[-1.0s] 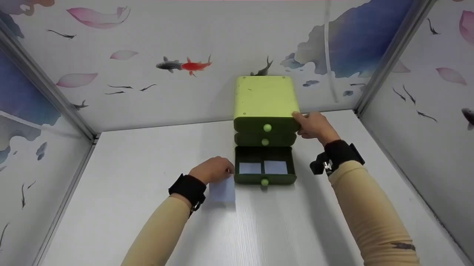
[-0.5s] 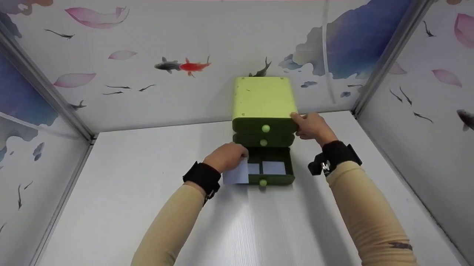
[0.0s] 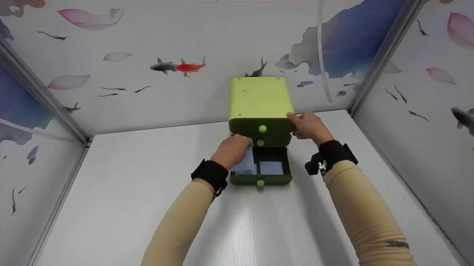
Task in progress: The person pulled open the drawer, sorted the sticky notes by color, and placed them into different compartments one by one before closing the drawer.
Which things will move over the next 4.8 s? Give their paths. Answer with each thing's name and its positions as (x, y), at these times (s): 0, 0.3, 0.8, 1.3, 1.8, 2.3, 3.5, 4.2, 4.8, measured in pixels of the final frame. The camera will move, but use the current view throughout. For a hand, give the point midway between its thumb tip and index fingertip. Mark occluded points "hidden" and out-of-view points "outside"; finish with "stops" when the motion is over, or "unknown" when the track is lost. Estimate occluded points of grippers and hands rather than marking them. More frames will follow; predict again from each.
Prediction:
light blue sticky note: (244, 160) (247, 160) (251, 163) (254, 163) (254, 163) (247, 165) stops
left hand: (251, 148) (254, 150) (255, 158) (255, 159) (255, 164) (251, 162) (223, 186) (261, 188) (263, 186)

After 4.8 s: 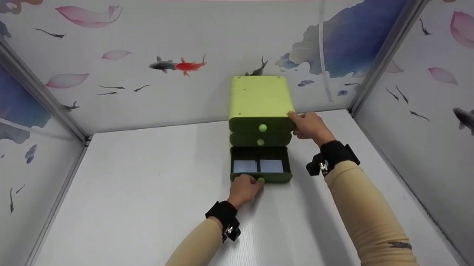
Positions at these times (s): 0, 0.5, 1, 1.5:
green drawer with compartments: (261, 167) (259, 160) (259, 153) (259, 152)
left hand: (263, 186) (261, 174) (261, 161) (261, 158)

